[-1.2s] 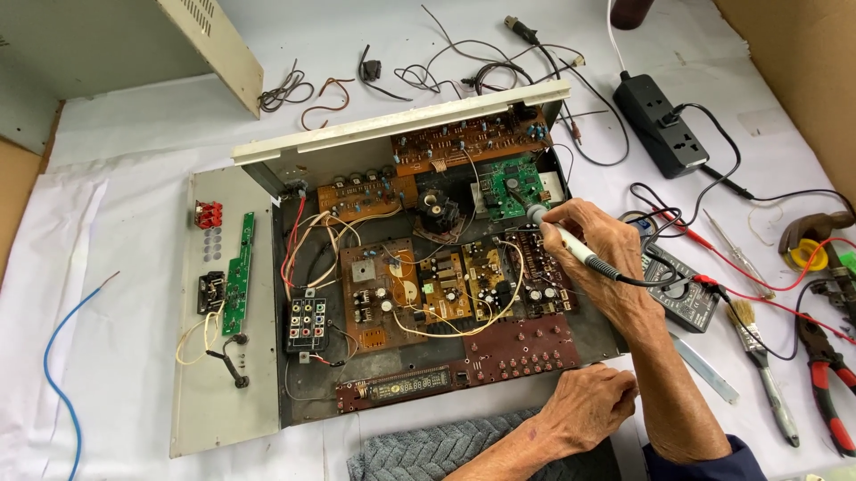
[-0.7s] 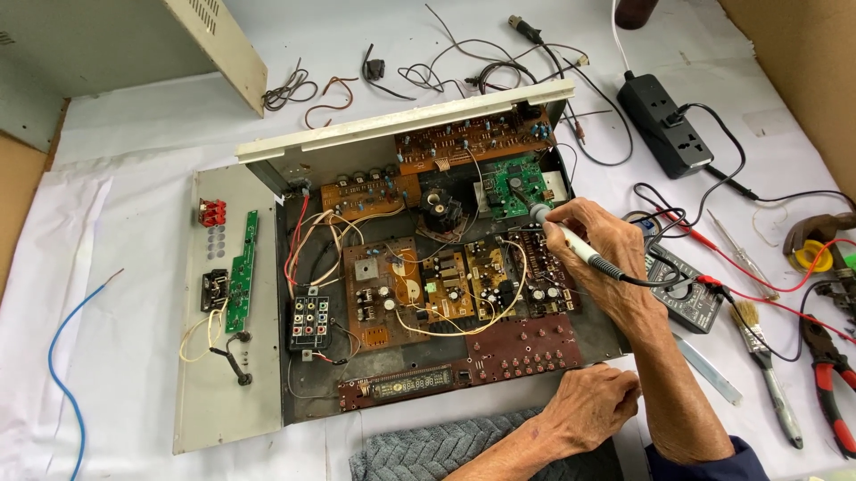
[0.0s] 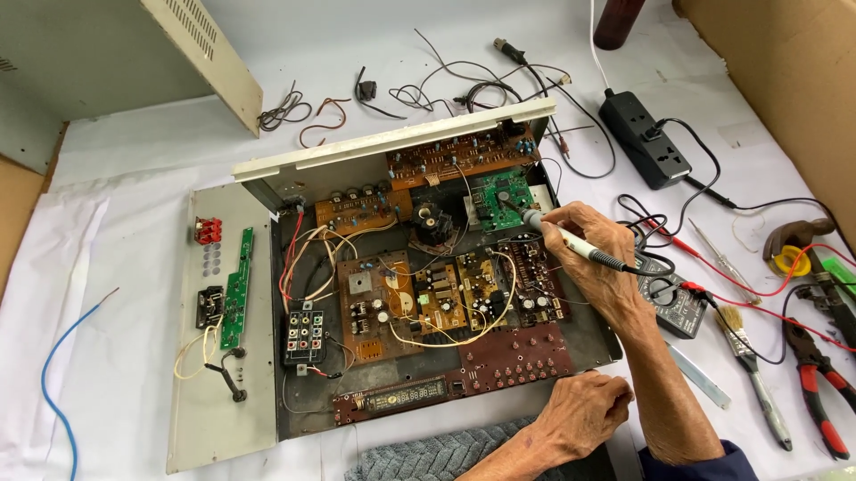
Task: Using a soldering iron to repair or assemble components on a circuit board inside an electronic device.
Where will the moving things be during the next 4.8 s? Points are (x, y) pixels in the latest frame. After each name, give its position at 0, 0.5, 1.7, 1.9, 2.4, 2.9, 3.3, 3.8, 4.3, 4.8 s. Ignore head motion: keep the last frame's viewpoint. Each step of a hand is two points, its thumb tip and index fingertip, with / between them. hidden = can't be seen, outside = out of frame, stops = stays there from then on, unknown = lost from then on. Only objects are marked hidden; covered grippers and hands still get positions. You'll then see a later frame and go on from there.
white and gray soldering iron: (558, 232) (557, 234) (556, 233) (555, 230) (557, 230) (558, 230) (558, 230) (561, 228) (576, 225) (582, 225)
right hand: (547, 225)/(544, 223) (543, 227)/(541, 225) (543, 228)/(542, 224) (542, 228)/(541, 225) (541, 229)/(540, 224) (543, 226)/(542, 224) (543, 226)/(543, 225) (547, 224)/(546, 223) (566, 215)/(565, 218) (575, 214)/(574, 217)

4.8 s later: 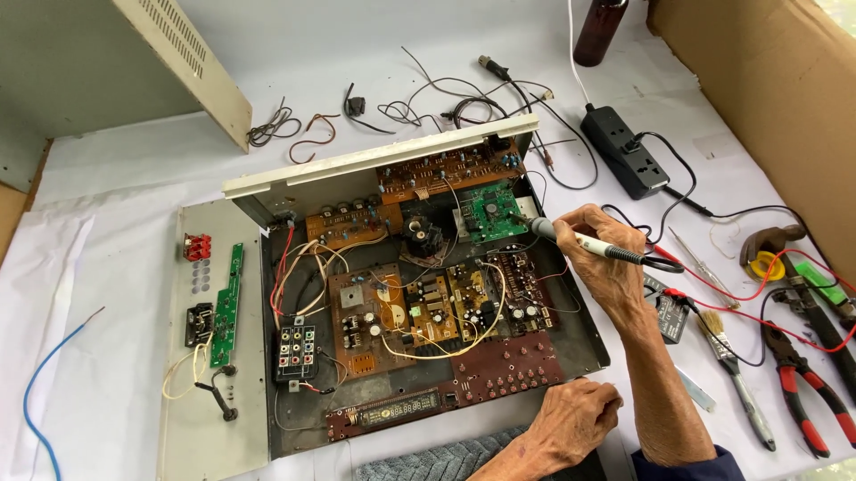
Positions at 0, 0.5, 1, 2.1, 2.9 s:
white and gray soldering iron: (567, 237) (579, 236) (586, 238) (609, 225) (606, 228)
right hand: (560, 226)/(560, 229) (569, 225)/(570, 236) (575, 223)/(580, 235) (597, 205)/(592, 217) (587, 210)/(583, 233)

